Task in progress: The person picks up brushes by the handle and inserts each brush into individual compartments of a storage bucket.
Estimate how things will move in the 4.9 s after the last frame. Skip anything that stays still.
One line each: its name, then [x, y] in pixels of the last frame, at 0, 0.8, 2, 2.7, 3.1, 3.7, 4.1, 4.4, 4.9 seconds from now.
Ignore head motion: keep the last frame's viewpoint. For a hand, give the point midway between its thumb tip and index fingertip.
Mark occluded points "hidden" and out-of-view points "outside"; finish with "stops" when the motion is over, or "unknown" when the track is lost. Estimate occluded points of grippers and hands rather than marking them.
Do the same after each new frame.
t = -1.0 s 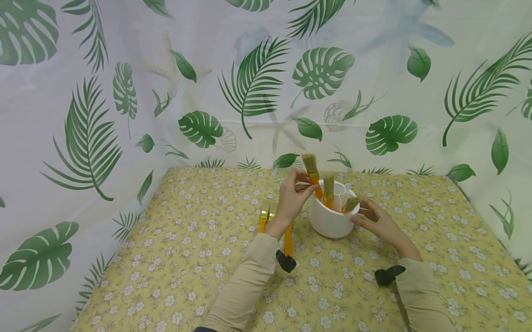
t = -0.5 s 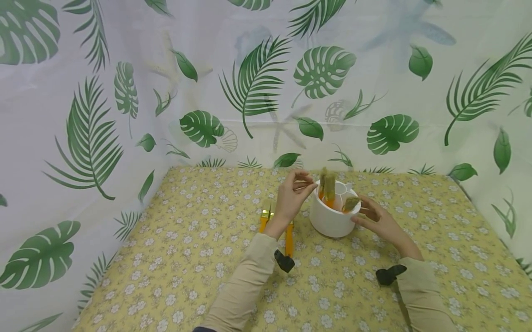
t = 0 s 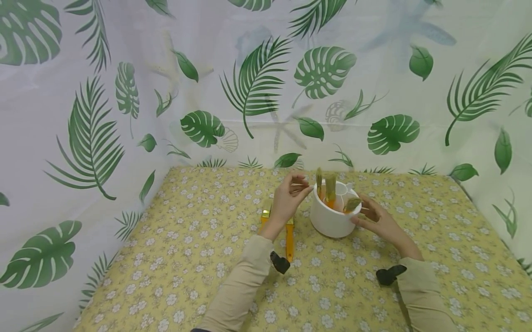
left hand: [313, 182] [302, 185] [293, 191] [288, 195] [286, 195] [282, 198] [280, 200] [278, 203] [277, 206]

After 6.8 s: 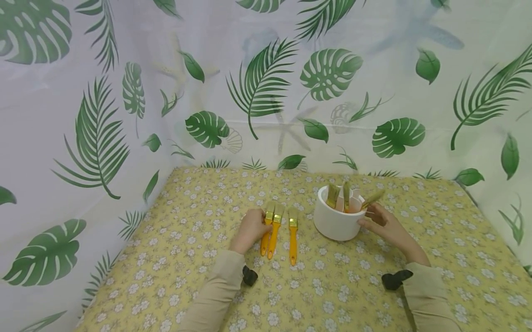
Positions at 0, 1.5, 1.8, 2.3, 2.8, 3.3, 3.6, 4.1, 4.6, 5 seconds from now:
orange-handled paintbrush: [267, 228] [266, 224] [268, 221] [270, 216] [275, 208] [278, 204] [283, 201] [288, 199] [293, 197] [296, 193]
left hand: [277, 219] [277, 210] [278, 206] [281, 204] [284, 200] [287, 198] [291, 196] [295, 194] [300, 192] [302, 190]

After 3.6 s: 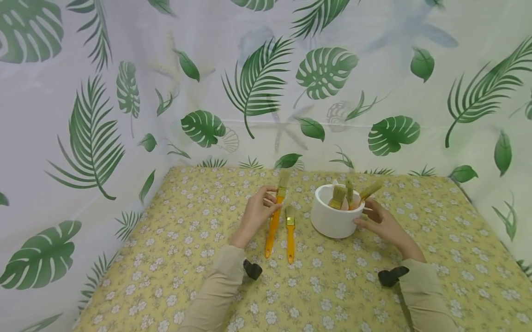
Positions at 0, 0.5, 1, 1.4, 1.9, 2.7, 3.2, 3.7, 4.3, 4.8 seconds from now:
orange-handled paintbrush: [279, 200] [284, 198] [289, 195] [292, 192] [296, 189] [303, 185] [306, 183] [309, 181] stops
left hand: [287, 195] [292, 192] [297, 191] [299, 189] [302, 186] [308, 182] [311, 181] [313, 180] stops

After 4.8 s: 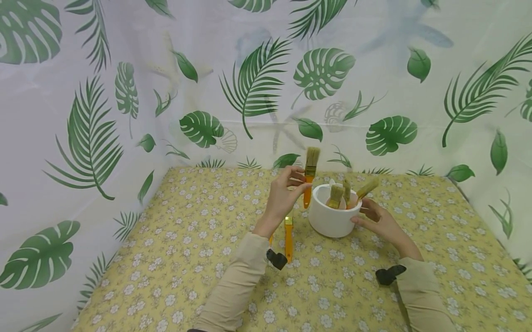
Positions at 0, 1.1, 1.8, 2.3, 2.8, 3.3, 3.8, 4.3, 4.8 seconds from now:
orange-handled paintbrush: [309, 178] [314, 172] [318, 173] [321, 174] [322, 177] [323, 179] [323, 181] [324, 183] [327, 189]
left hand: [313, 177] [317, 173] [321, 173] [324, 173] [325, 176] [325, 178] [326, 180] stops

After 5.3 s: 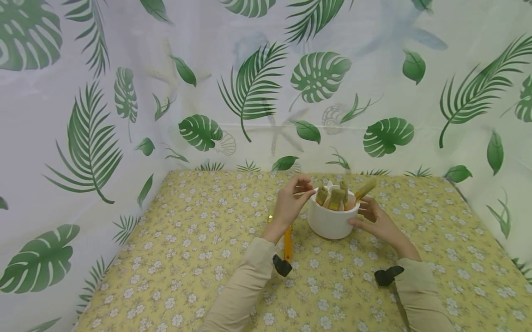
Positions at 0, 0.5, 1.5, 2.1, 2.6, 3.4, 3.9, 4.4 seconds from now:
left hand: [317, 185] [311, 187] [304, 190] [299, 193] [298, 196] [293, 200] [291, 203] [289, 206]

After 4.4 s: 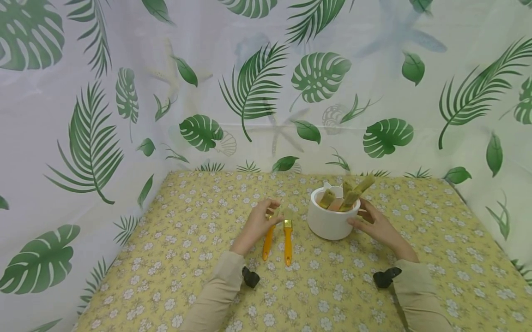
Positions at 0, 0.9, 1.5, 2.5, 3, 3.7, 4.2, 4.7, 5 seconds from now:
orange-handled paintbrush: [269, 234] [269, 233] [269, 232] [268, 238] [267, 237] [267, 232] [268, 226] [269, 221] [270, 220]
left hand: [289, 207] [283, 216] [280, 220] [275, 224] [275, 224] [279, 214] [280, 209] stops

